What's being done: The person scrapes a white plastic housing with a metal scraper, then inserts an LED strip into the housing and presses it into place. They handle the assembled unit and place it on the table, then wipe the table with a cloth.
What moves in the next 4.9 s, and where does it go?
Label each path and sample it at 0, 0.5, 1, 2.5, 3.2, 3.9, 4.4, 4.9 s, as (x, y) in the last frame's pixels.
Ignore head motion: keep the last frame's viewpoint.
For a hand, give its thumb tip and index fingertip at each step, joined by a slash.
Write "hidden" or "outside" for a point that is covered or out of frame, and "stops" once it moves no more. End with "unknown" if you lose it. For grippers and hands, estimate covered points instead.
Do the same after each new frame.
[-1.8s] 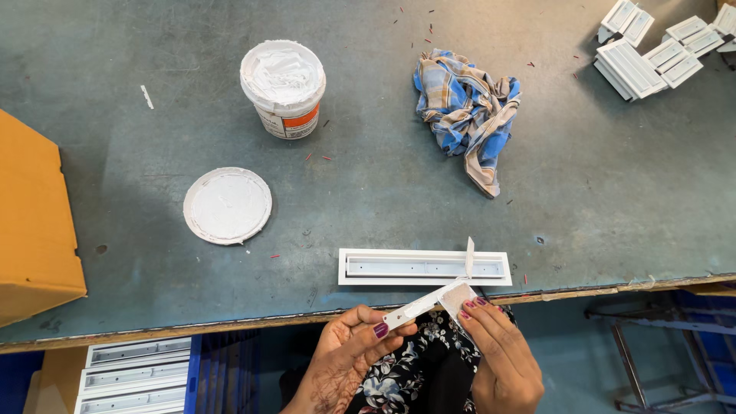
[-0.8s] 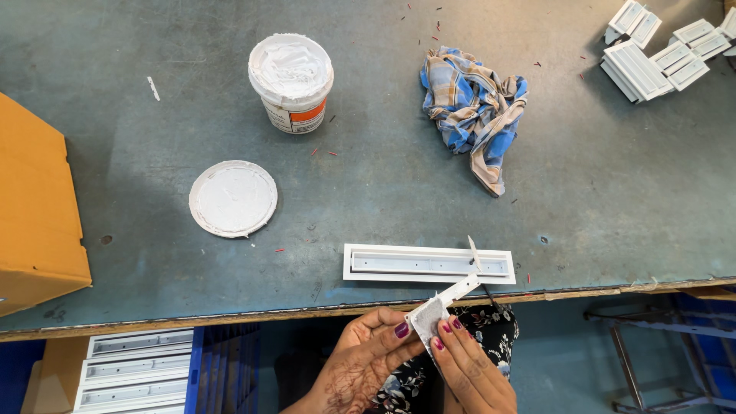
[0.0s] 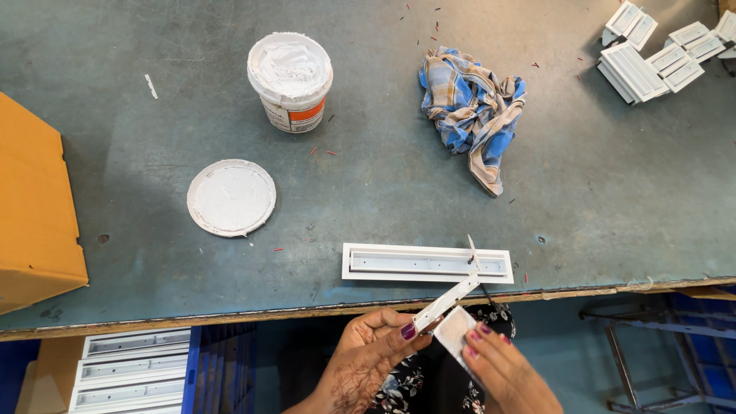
flat metal scraper: (458, 335) (458, 320) (458, 315) (449, 335) (464, 302) (475, 298) (468, 310) (451, 316)
white LED strip: (444, 304) (446, 304) (445, 303) (446, 305) (435, 301) (429, 298) (430, 295) (436, 295)
left hand: (405, 328)/(413, 328) (408, 331)/(416, 326) (408, 329)/(416, 323) (406, 329)/(417, 324) (394, 318)/(413, 313) (387, 314)/(397, 314) (385, 312)/(393, 313) (391, 313)/(405, 311)
right hand: (482, 372)/(461, 342) (476, 357)/(468, 330) (484, 335)/(471, 322) (470, 373)/(463, 350) (491, 330)/(477, 311) (501, 328)/(486, 306) (495, 338)/(478, 319) (467, 357)/(455, 328)

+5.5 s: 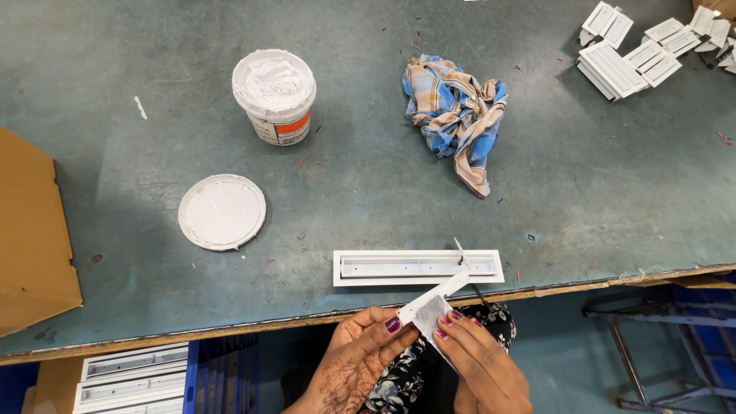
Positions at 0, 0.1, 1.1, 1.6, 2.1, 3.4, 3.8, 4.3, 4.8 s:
flat metal scraper: (436, 321) (437, 328) (446, 308) (457, 288) (496, 294) (462, 325) (430, 328) (479, 300) (306, 196)
white LED strip: (431, 298) (432, 299) (426, 297) (420, 293) (425, 306) (436, 306) (434, 297) (413, 279) (408, 279)
left hand: (391, 321)/(401, 319) (393, 321)/(403, 319) (384, 318)/(394, 317) (380, 316)/(384, 316) (391, 337)/(396, 327) (391, 325)/(404, 322) (390, 319)/(403, 316) (366, 296)/(378, 292) (367, 292)/(375, 288)
right hand: (452, 347)/(443, 329) (451, 368)/(443, 336) (473, 334)/(458, 315) (482, 316)/(465, 296) (515, 308)/(534, 292) (505, 337)/(514, 315) (451, 356)/(436, 339) (510, 306)/(501, 281) (320, 182)/(315, 174)

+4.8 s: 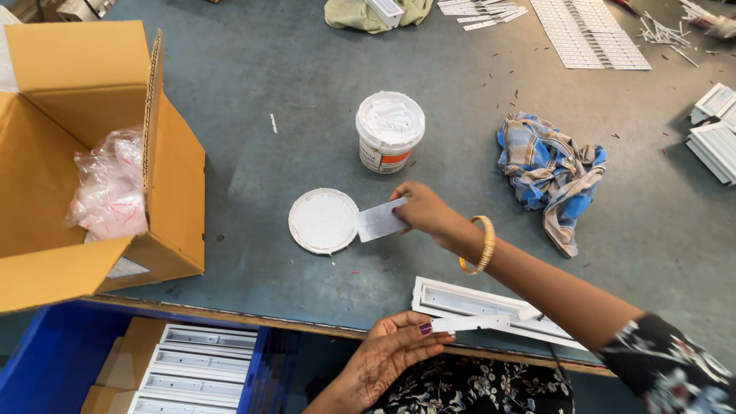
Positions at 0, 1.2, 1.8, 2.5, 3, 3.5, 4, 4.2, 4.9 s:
flat metal scraper: (383, 220) (367, 225) stops
white LED strip: (466, 324) (444, 320) (441, 312) (437, 305) (441, 304) (443, 307) (440, 308) (440, 308) (434, 306)
left hand: (422, 326)/(430, 325) (402, 317)/(408, 317) (400, 309)/(411, 302) (400, 305)/(404, 292) (408, 307)/(411, 297) (430, 332)/(438, 305) (418, 323)/(428, 304) (417, 321)/(425, 304) (411, 320)/(420, 303)
right hand: (393, 210)/(390, 201) (480, 311)/(470, 323) (483, 320)/(468, 319) (471, 315)/(471, 304) (470, 317)/(469, 304) (469, 319)/(471, 311) (551, 298)/(546, 298) (561, 315)/(554, 318) (554, 335)/(539, 328)

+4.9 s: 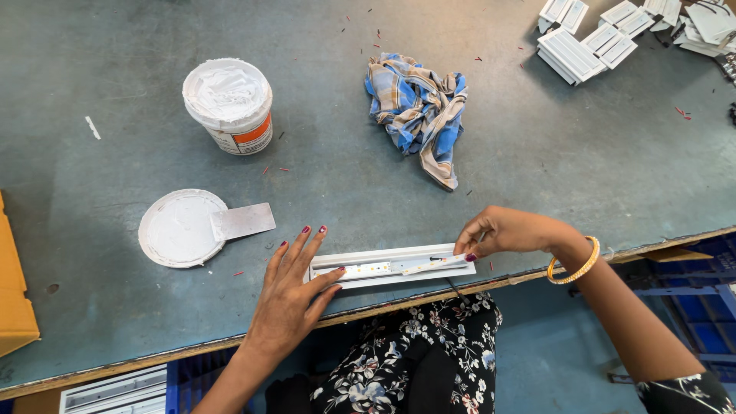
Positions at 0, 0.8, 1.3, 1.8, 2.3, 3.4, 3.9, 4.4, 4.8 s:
long white plastic housing: (392, 266) (392, 266) (392, 266) (392, 266) (392, 266) (383, 286) stops
white LED strip: (435, 265) (429, 261) (425, 265) (426, 260) (426, 262) (424, 291) stops
left hand: (339, 293)/(343, 274) (346, 285)/(346, 269) (344, 285)/(347, 269) (367, 277)/(367, 257) (402, 273)/(396, 260) (392, 298)/(390, 287) (392, 299)/(389, 287) (395, 296)/(395, 281) (395, 297)/(389, 283)
right hand: (469, 259)/(458, 256) (467, 260)/(455, 250) (464, 263)/(451, 253) (462, 260)/(451, 250) (459, 262)/(449, 250) (438, 314)/(433, 308) (429, 318)/(421, 320) (432, 314)/(420, 316) (433, 312)/(423, 318)

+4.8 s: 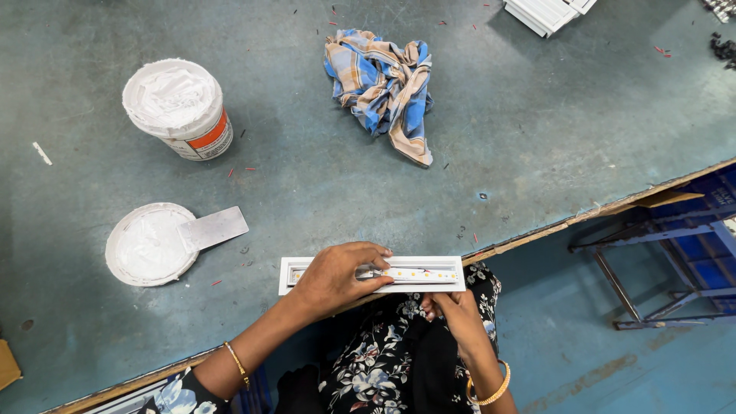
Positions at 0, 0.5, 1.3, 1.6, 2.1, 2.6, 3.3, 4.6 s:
right hand: (433, 289)/(423, 297) (470, 295)/(467, 290) (451, 297)/(454, 278) (454, 292)/(454, 274) (454, 297)/(453, 282) (444, 304)/(434, 296) (430, 306)/(423, 302) (428, 303)/(423, 299)

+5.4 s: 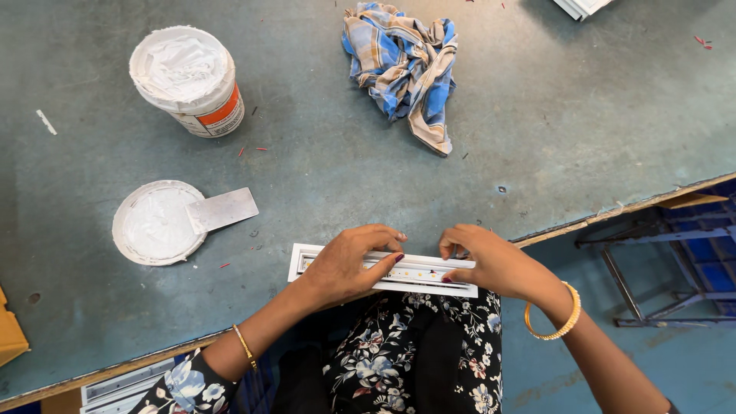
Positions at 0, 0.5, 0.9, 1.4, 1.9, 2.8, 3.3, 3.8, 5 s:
long white plastic housing: (383, 270) (383, 270) (390, 272) (396, 272) (398, 275) (399, 276) (403, 280) (404, 285) (416, 291)
white LED strip: hidden hidden (360, 270) (365, 270) (359, 273) (354, 273) (355, 275) (355, 282) (351, 290)
white LED strip: (425, 275) (424, 276) (426, 277) (428, 276) (428, 280) hidden hidden hidden (471, 293)
left hand: (396, 260)/(397, 253) (395, 257)/(396, 251) (360, 311)/(363, 273) (356, 294)/(360, 271) (350, 295)/(337, 243) (350, 299)/(331, 267) (335, 300)/(325, 264) (335, 306)/(301, 269) (345, 318)/(313, 278)
right hand: (443, 279)/(448, 258) (439, 279)/(442, 262) (441, 279)/(443, 265) (442, 278)/(446, 265) (440, 281)/(435, 266) (376, 276)/(386, 262) (379, 279)/(388, 266) (379, 287)/(377, 270) (389, 298)/(343, 278)

